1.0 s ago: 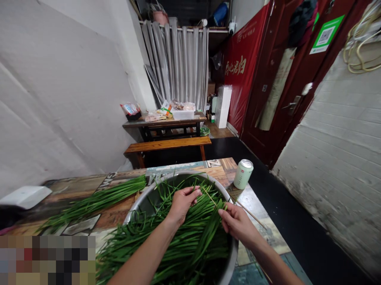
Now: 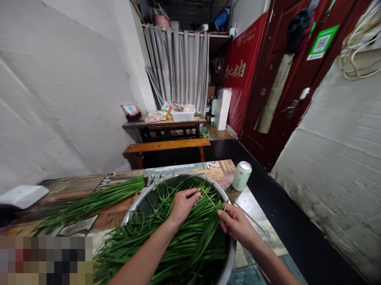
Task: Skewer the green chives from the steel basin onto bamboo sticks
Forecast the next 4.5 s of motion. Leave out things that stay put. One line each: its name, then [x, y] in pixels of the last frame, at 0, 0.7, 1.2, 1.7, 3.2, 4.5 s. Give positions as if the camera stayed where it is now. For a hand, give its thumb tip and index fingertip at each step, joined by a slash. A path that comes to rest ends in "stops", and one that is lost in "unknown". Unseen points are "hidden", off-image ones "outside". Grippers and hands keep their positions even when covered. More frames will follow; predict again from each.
bamboo skewer: [212, 201] [218, 201] [217, 202] [216, 202] [224, 204] [228, 214]
bunch of green chives: [205, 236] [206, 235] [205, 236] [204, 236] [209, 243] [209, 250]
left hand: [202, 194]/[201, 189] [211, 200]/[212, 197] [203, 194]/[204, 188] [203, 193]/[203, 186] [204, 198]/[208, 195] [207, 210]/[208, 210]
right hand: [216, 210]/[219, 218] [221, 207]/[219, 208] [221, 210]/[219, 212] [219, 209]/[218, 212] [230, 215]/[226, 211] [235, 226]/[231, 223]

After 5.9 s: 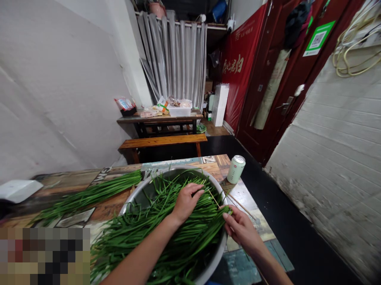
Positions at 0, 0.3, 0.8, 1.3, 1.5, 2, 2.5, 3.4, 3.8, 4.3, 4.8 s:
bamboo skewer: [217, 203] [217, 203] [217, 203] [218, 203] [218, 203] [217, 203] [218, 203] [247, 188] [221, 205] [231, 219] [227, 215]
bunch of green chives: [202, 237] [202, 237] [202, 237] [203, 236] [203, 236] [203, 236] [203, 234] [206, 224] [188, 234] [204, 242] [203, 236]
left hand: [204, 191]/[206, 187] [203, 191]/[207, 184] [200, 190]/[202, 187] [204, 190]/[207, 191] [204, 190]/[207, 190] [205, 191]/[208, 190] [216, 207]/[220, 206] [190, 245]/[188, 252] [168, 241]/[170, 232] [207, 217]/[207, 215] [204, 206]/[205, 209]
right hand: [223, 213]/[220, 211] [223, 213]/[220, 211] [224, 213]/[220, 211] [223, 213]/[220, 210] [224, 213]/[220, 211] [224, 212]/[220, 211] [225, 211]/[221, 207] [252, 198]/[246, 194] [227, 222]/[224, 224] [236, 233]/[236, 244] [233, 226]/[228, 224]

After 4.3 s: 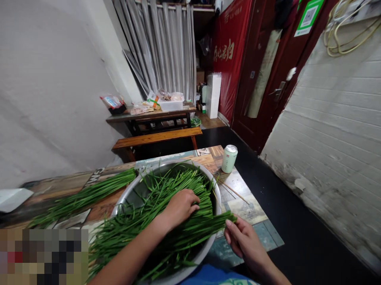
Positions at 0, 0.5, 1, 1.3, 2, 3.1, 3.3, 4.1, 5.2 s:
bamboo skewer: [221, 207] [218, 204] [213, 201] [212, 201] [212, 202] stops
left hand: [200, 208]/[200, 206] [196, 198]/[197, 201] [198, 192]/[200, 190] [198, 188]/[199, 191] [200, 192]/[201, 191] [200, 191]/[202, 187] [200, 192]/[203, 186] [196, 192]/[200, 191] [200, 193]/[203, 190]
right hand: [227, 220]/[227, 230] [223, 214]/[219, 212] [219, 212]/[215, 213] [218, 212]/[215, 213] [218, 213]/[214, 213] [218, 213]/[214, 212] [219, 213]/[215, 212] stops

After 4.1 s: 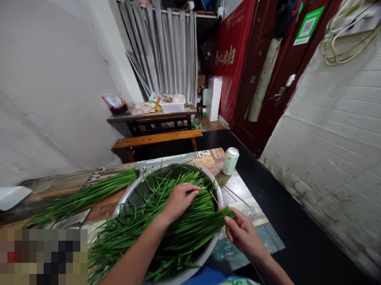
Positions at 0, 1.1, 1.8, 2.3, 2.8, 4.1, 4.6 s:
left hand: [199, 192]/[203, 192] [203, 194]/[205, 191] [204, 192]/[208, 194] [205, 192]/[208, 190] [204, 193]/[208, 190] [199, 200]/[202, 202] [197, 195]/[200, 195]

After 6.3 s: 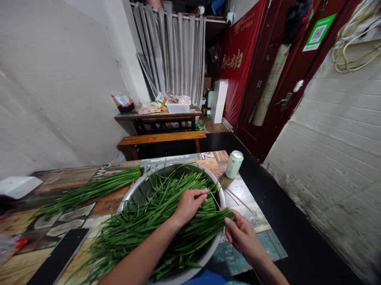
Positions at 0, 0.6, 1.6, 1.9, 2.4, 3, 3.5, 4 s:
left hand: [207, 195]/[209, 191] [217, 215]/[223, 213] [205, 195]/[210, 191] [209, 192]/[210, 192] [208, 192]/[210, 190] [216, 207]/[220, 206] [205, 203]/[206, 204] [203, 202]/[207, 198]

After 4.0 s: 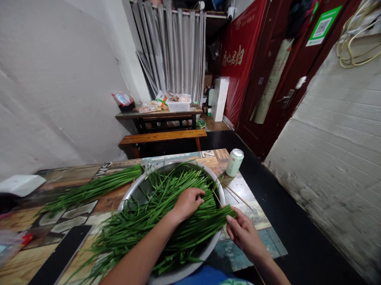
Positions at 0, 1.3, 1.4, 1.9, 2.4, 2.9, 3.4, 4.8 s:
left hand: [203, 200]/[207, 196] [208, 193]/[210, 190] [208, 194]/[211, 190] [218, 208]/[223, 206] [198, 183]/[200, 186] [208, 190]/[206, 191] [209, 189]/[209, 189] [217, 204]/[221, 205]

